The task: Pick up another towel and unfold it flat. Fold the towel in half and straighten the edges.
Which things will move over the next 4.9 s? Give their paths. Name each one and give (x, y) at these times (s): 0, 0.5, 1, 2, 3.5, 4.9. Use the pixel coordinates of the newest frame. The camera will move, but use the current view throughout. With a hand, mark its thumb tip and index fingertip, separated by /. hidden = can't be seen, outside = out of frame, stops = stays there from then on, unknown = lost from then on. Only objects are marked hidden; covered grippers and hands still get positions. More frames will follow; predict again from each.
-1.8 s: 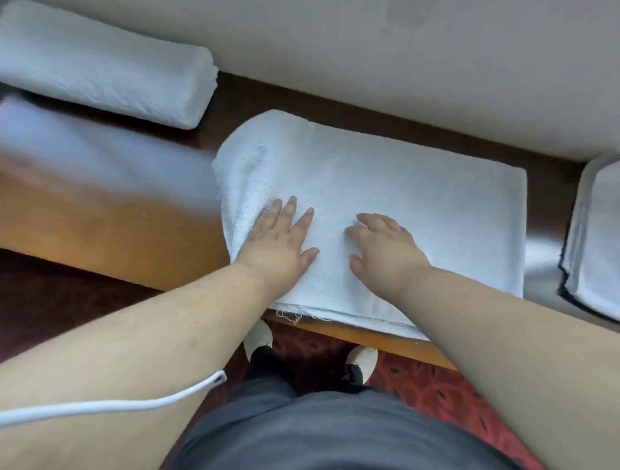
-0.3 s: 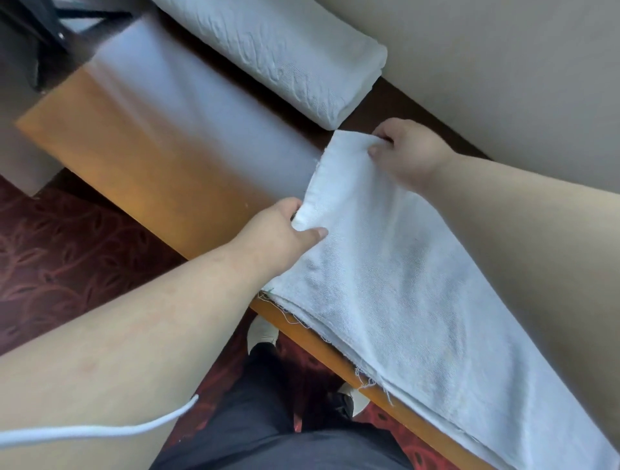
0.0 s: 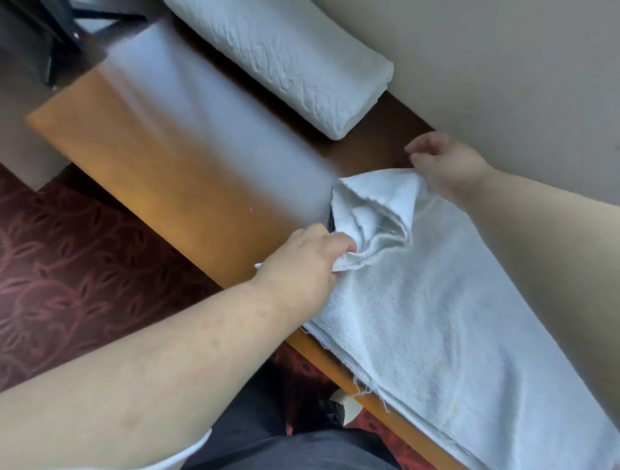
large white towel with frayed edges: (460, 320) (449, 298) (420, 290) (491, 317) (462, 313) (477, 297)
left hand: (331, 269)/(352, 246) (310, 204)/(300, 198) (276, 215)/(269, 212) (486, 366)/(502, 323) (303, 259)/(278, 263) (515, 340)/(508, 320)
right hand: (411, 152)/(404, 151) (412, 131)/(411, 137) (398, 121)/(406, 118) (570, 337)/(597, 321) (322, 234)/(317, 221) (550, 407)/(577, 385)

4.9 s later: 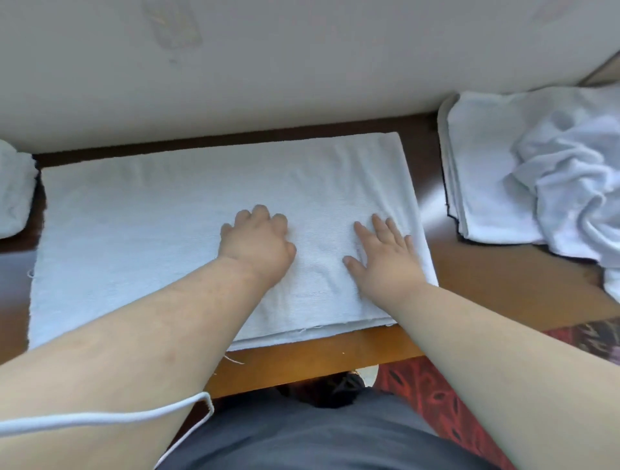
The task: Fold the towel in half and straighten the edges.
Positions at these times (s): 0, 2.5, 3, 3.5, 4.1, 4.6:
large white towel with frayed edges: (228, 237) (245, 247) (105, 253) (150, 250) (163, 249) (190, 235)
right hand: (347, 255)/(357, 220) (270, 296)/(318, 301) outside/(55, 363) (27, 379)/(40, 361) (201, 218)/(206, 185) (247, 280)/(267, 247)

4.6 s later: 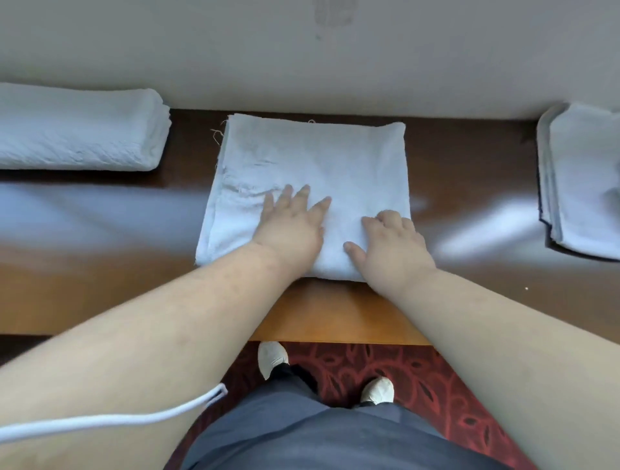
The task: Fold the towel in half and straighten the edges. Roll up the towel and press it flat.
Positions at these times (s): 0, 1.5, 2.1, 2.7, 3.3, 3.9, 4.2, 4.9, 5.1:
large white towel with frayed edges: (310, 189) (321, 204) (321, 204) (317, 200) (309, 213) (312, 172) (312, 177) (312, 176) (316, 169)
left hand: (316, 225)/(327, 193) (301, 220)/(290, 189) (286, 169)/(266, 139) (258, 280)/(256, 227) (203, 245)/(222, 224) (226, 108)/(213, 102) (242, 141)/(224, 154) (235, 149)/(216, 142) (241, 134)/(214, 104)
right hand: (348, 241)/(366, 217) (354, 222)/(363, 196) (357, 167)/(383, 135) (381, 289)/(382, 238) (411, 278)/(415, 246) (415, 135)/(424, 135) (407, 139)/(415, 142) (405, 143)/(416, 145) (407, 139)/(429, 128)

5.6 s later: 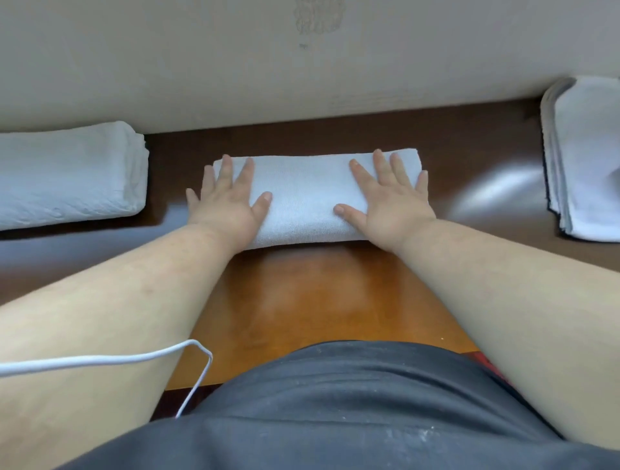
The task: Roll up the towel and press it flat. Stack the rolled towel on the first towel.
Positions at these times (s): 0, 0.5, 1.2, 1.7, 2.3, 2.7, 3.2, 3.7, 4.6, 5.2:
large white towel with frayed edges: (315, 198) (314, 199) (299, 207) (128, 175) hidden outside outside outside (48, 169) (48, 169)
left hand: (266, 193)/(248, 160) (241, 183)/(193, 174) (156, 191)/(164, 212) unknown
right hand: (337, 204)/(354, 161) (393, 173)/(418, 151) (428, 177)/(414, 183) outside/(500, 37) unknown

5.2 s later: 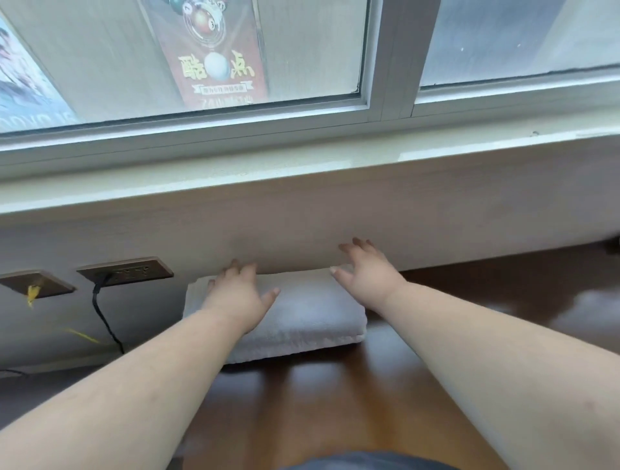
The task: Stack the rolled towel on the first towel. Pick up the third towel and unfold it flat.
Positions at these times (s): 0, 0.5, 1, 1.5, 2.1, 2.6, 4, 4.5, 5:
left hand: (275, 285)/(251, 261) (439, 226)/(411, 193) outside outside outside outside outside outside (561, 320)/(565, 314)
right hand: (332, 266)/(343, 243) (590, 181)/(595, 156) unknown

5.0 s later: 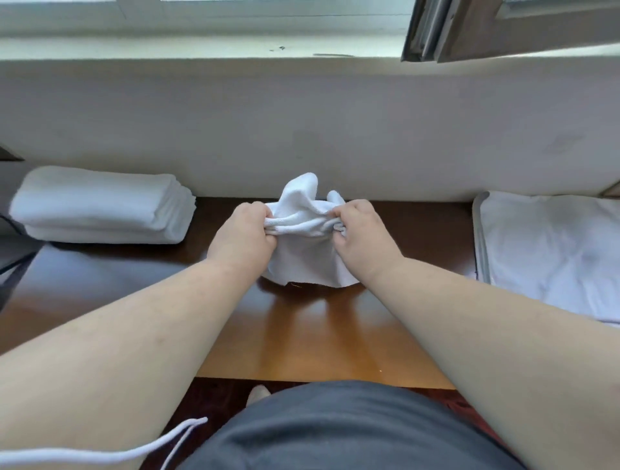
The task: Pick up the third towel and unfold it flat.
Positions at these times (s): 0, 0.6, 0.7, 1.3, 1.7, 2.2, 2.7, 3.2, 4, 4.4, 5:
small thin white towel: (305, 233) (266, 262) (267, 262) (287, 253) (296, 270) (286, 285) (302, 268) (351, 273) (410, 291) (393, 285) (372, 272)
left hand: (266, 231)/(270, 226) (215, 277)/(219, 261) (225, 278)/(232, 259) (301, 282)/(313, 271) (335, 253)/(317, 270) (308, 265)/(300, 271) (321, 204)/(328, 183) (385, 189)/(382, 173) (446, 228)/(441, 226) (395, 249)/(395, 237) (285, 273)/(282, 278)
right hand: (340, 233)/(329, 216) (314, 283)/(331, 268) (326, 291)/(356, 272) (341, 289)/(355, 286) (332, 288)/(335, 287) (337, 293)/(327, 284) (375, 322)/(362, 316) (430, 329)/(422, 325) (489, 347)/(488, 347) (479, 341)/(496, 323) (318, 273)/(323, 260)

